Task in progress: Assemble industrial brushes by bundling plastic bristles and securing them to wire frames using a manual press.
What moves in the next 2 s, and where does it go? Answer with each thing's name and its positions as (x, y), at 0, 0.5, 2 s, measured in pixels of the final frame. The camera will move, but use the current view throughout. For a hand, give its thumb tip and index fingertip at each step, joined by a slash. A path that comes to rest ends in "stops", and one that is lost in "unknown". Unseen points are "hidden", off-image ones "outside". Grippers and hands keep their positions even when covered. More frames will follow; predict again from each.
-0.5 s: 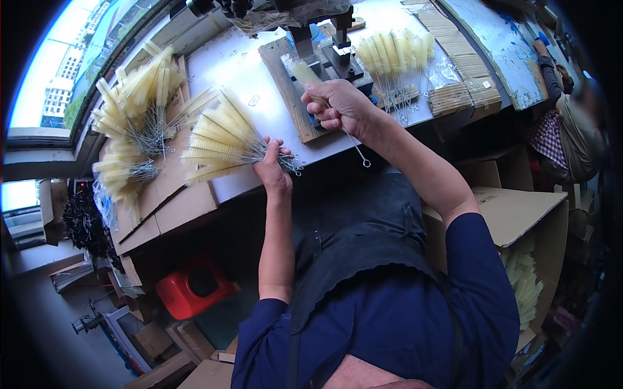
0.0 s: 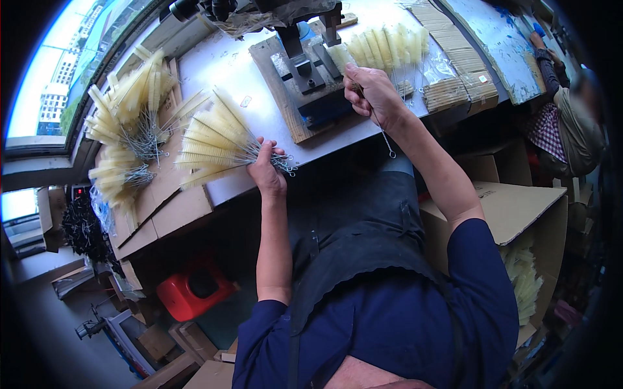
fanned bundle of yellow wire-handled brushes: (226, 144) (227, 140) (257, 131)
left hand: (269, 143)/(263, 139) (268, 141)/(264, 136) (307, 153)/(304, 151)
right hand: (349, 65)/(350, 85) (352, 62)/(355, 81) (287, 97)/(293, 90)

